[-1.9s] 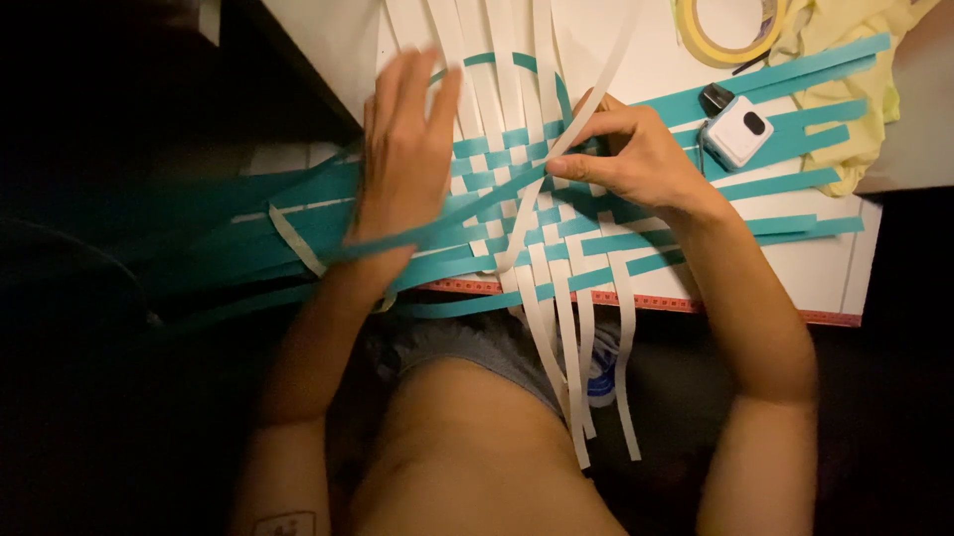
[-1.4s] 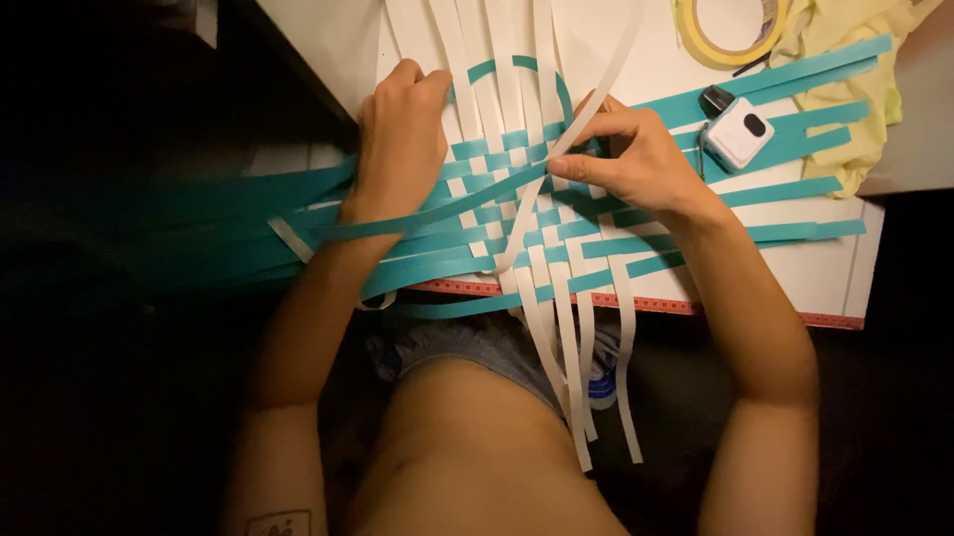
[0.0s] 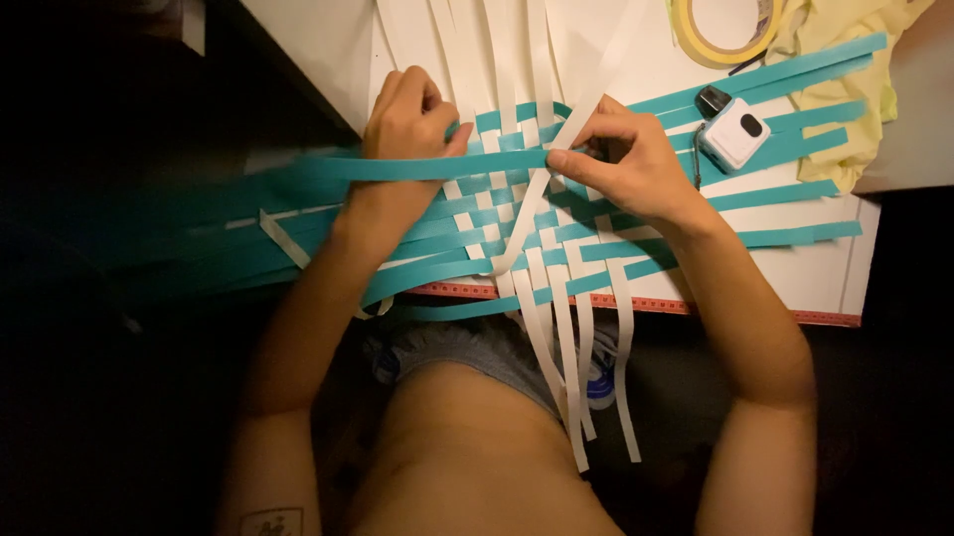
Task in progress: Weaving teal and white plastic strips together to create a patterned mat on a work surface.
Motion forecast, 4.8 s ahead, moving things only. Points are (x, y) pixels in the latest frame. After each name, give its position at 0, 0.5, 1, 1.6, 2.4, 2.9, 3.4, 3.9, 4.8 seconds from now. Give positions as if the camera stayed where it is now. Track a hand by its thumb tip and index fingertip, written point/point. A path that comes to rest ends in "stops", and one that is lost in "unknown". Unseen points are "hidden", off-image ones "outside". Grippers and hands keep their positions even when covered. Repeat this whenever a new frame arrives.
teal plastic strip: (487, 121) (486, 112) (485, 99) (481, 83) stops
white plastic strip: (523, 217) (527, 213) (537, 199) (536, 207) (546, 186) (547, 175) (536, 168) stops
teal plastic strip: (508, 141) (508, 141) (508, 141) (508, 141) (508, 141) (508, 141) (508, 141) (508, 141) (463, 149)
left hand: (469, 120)/(445, 119) (518, 226)/(488, 208) (526, 216)/(531, 192) (553, 219)/(543, 177) (539, 200)/(545, 191) (537, 196)/(540, 183) (529, 188)/(528, 177) stops
right hand: (549, 158)/(558, 161) (548, 159)/(557, 167) (551, 179)/(551, 127) (548, 190)/(547, 149) (656, 57)/(640, 41) (579, 71)/(577, 51) (608, 71)/(593, 52) (653, 112)/(664, 97) (689, 107)/(672, 87)

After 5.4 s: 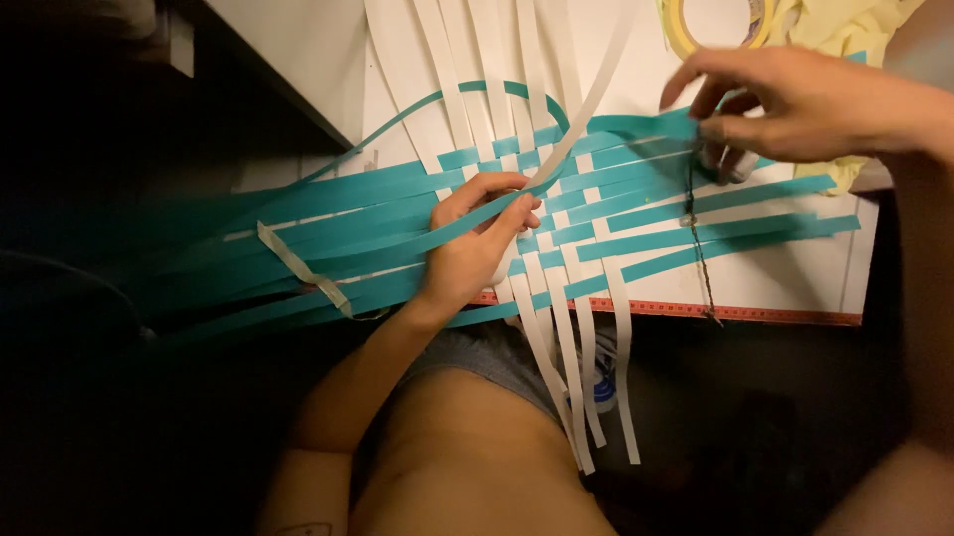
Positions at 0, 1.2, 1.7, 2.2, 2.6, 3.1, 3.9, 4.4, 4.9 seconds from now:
white plastic strip: (538, 180) (543, 184) (550, 169) (545, 174) (560, 223) (518, 343) (508, 350) (513, 349) (515, 343)
teal plastic strip: (458, 156) (500, 171) (498, 180) (499, 127) (462, 158) stops
left hand: (528, 199)/(531, 188) (531, 196)/(532, 183) (544, 187)/(540, 139) (539, 188)/(539, 189) (577, 236)/(571, 179) (527, 358)/(538, 333) (512, 326)/(512, 330) (507, 320)/(510, 327) (506, 321)/(511, 317)
right hand: (705, 131)/(671, 116) (594, 156)/(556, 131) (576, 149)/(554, 152) (602, 142)/(592, 98) (749, 91)/(859, 54) (676, 220)/(705, 162) (712, 147)/(704, 135) (712, 174)/(680, 138) (719, 158)/(701, 112)

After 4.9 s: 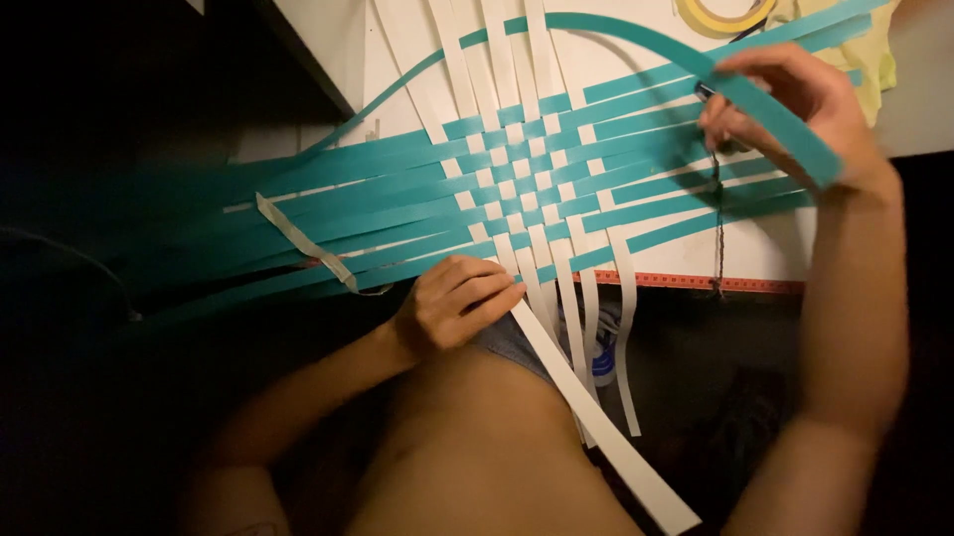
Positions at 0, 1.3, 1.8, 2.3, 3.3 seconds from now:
teal plastic strip: (474, 37) (520, 32) (524, 72) (525, 95) (530, 87)
white plastic strip: (523, 313) (503, 289) stops
left hand: (515, 290)/(520, 286) (407, 86)/(424, 52) (422, 118)/(441, 89) (437, 86)/(446, 82) (476, 173)/(460, 131)
right hand: (732, 122)/(714, 74) outside outside outside (705, 30)/(708, 9)

